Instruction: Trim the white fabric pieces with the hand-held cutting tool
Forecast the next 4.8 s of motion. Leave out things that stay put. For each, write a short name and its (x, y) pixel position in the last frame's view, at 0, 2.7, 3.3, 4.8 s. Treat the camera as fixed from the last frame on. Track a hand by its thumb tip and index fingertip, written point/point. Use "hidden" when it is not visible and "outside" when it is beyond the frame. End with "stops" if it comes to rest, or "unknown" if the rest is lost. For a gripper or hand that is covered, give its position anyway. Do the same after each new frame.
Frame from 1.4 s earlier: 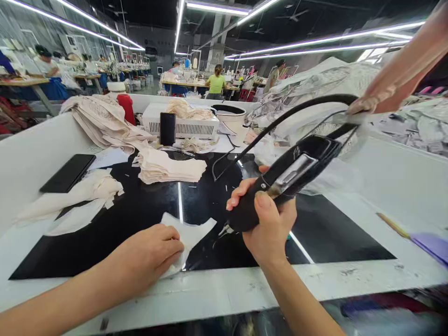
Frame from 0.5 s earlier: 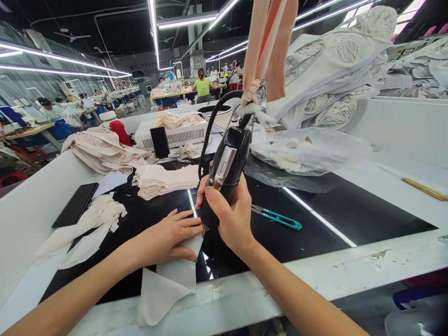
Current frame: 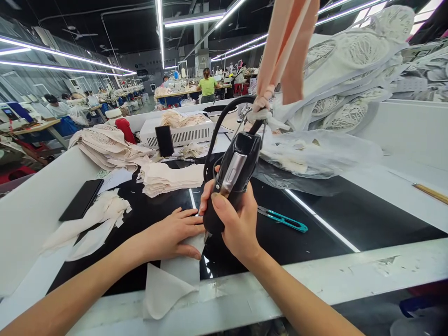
black corded hand-held cutting tool: (232, 179) (234, 176) (253, 196) (207, 166)
white fabric piece: (176, 273) hidden (181, 262) (185, 267)
right hand: (207, 191)/(213, 183) (201, 198)/(215, 189) (226, 214)/(231, 187) (186, 176)/(200, 162)

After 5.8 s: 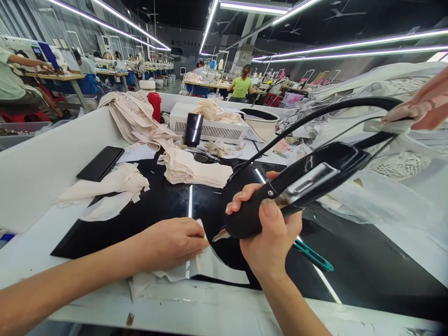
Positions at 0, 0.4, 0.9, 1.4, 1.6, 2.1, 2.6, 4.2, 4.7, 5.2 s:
black corded hand-held cutting tool: (295, 189) (287, 190) (295, 198) (352, 220) (350, 222) (339, 220) (332, 220) (373, 187) stops
white fabric piece: (190, 264) (190, 265) (189, 267) (202, 265) (190, 244) (190, 249) (191, 253) hidden (204, 263) (193, 222)
left hand: (204, 247)/(205, 249) (196, 250)/(204, 253) (192, 252)/(205, 255) (204, 256)/(210, 257) (203, 261)/(209, 264) (197, 266)/(209, 267) (199, 271)/(215, 272) unknown
right hand: (258, 192)/(268, 178) (250, 196)/(258, 187) (254, 204)/(264, 186) (297, 227)/(302, 201) (293, 232)/(298, 203) (286, 228)/(293, 200) (276, 223)/(287, 201) (263, 263)/(261, 254) (177, 255)/(175, 249) (203, 219)/(189, 208)

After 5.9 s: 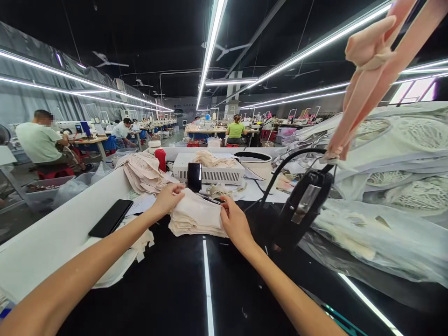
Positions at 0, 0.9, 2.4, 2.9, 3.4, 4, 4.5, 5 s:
white fabric piece: (197, 210) (198, 222) (201, 223) hidden hidden hidden hidden hidden
white fabric piece: hidden hidden (132, 229) (132, 229) (132, 229) (124, 227) (109, 299) outside
left hand: (183, 194)/(185, 190) (191, 214)/(190, 209) unknown
right hand: (223, 208)/(217, 198) (199, 235)/(198, 228) (172, 323)/(172, 325) (180, 305)/(177, 303) (181, 305)/(178, 301) (180, 303)/(176, 306) (188, 292)/(164, 313) outside

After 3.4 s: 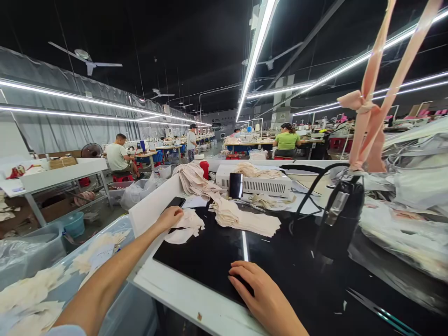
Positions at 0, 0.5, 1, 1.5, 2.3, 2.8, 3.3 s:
white fabric piece: (186, 220) (182, 216) (190, 242) (210, 298) (226, 310) (225, 296) (233, 296)
left hand: (185, 216)/(182, 213) (183, 203)/(180, 200) (207, 229)/(207, 231) (218, 287)/(214, 286) (233, 267)/(227, 287) (240, 255)/(223, 275) (228, 273)/(225, 286)
right hand: (230, 275)/(226, 277) (230, 271)/(226, 276) (238, 254)/(219, 272) (225, 270)/(221, 277) (231, 296)/(227, 294) unknown

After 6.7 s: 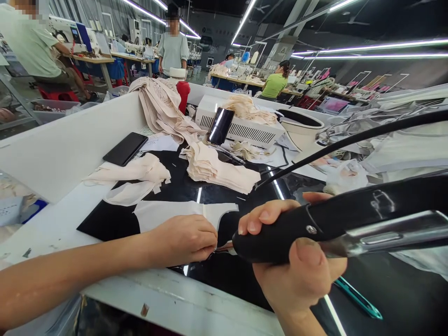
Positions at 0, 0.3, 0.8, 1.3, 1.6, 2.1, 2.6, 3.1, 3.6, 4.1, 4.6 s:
black corded hand-held cutting tool: (343, 224) (346, 227) (341, 223) (335, 221) (335, 220) (336, 218) (336, 215) (334, 215) (335, 216) (339, 220) (410, 207)
white fabric piece: (186, 216) (186, 215) (186, 215) (186, 214) (186, 213) (185, 213) (186, 214) (186, 214) (187, 214) (186, 213) (179, 223)
left hand: (213, 245)/(213, 251) (213, 240)/(212, 243) (207, 237)/(211, 248) (207, 241)/(211, 243) (205, 240)/(206, 243) (204, 240)/(205, 245) (202, 239)/(206, 247) (203, 240)/(204, 245) (202, 239)/(205, 247) (204, 241)/(205, 248) (199, 239)/(210, 251)
right hand: (300, 229)/(304, 197) (300, 229)/(306, 198) (294, 228)/(306, 197) (296, 227)/(308, 195) (295, 225)/(307, 194) (294, 220)/(306, 192) (289, 214)/(306, 190) (287, 214)/(301, 190) (285, 213)/(301, 190) (276, 218)/(296, 195) (334, 195)/(346, 188)

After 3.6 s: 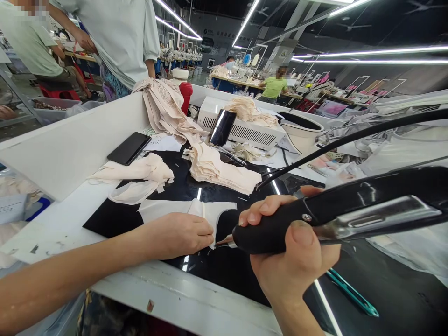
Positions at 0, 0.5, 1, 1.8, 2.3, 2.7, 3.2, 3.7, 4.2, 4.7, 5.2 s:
black corded hand-held cutting tool: (335, 213) (337, 216) (389, 204) (290, 168) (289, 167) (299, 166) (292, 167) (291, 168) (295, 172) (335, 197) (334, 193)
white fabric piece: (189, 213) (189, 212) (182, 221) (182, 230) (182, 231) (183, 230) (182, 231) (182, 232) (181, 232) (181, 236) (180, 236)
left hand: (205, 238)/(207, 246) (206, 239)/(207, 246) (201, 237)/(212, 249) (207, 221)/(215, 213) (207, 220)/(212, 213) (207, 220)/(213, 211) (208, 220)/(212, 212) (209, 219)/(212, 213) (208, 216)/(212, 212) (205, 222)/(207, 227) (194, 218)/(196, 228)
right hand: (287, 211)/(302, 190) (279, 215)/(298, 194) (333, 195)/(344, 189) (265, 163)/(276, 164) (260, 164)/(274, 165) (269, 162)/(277, 167) (265, 162)/(274, 164) (265, 163)/(274, 165) (265, 168)/(274, 171) (284, 191)/(299, 189) (288, 188)/(299, 187)

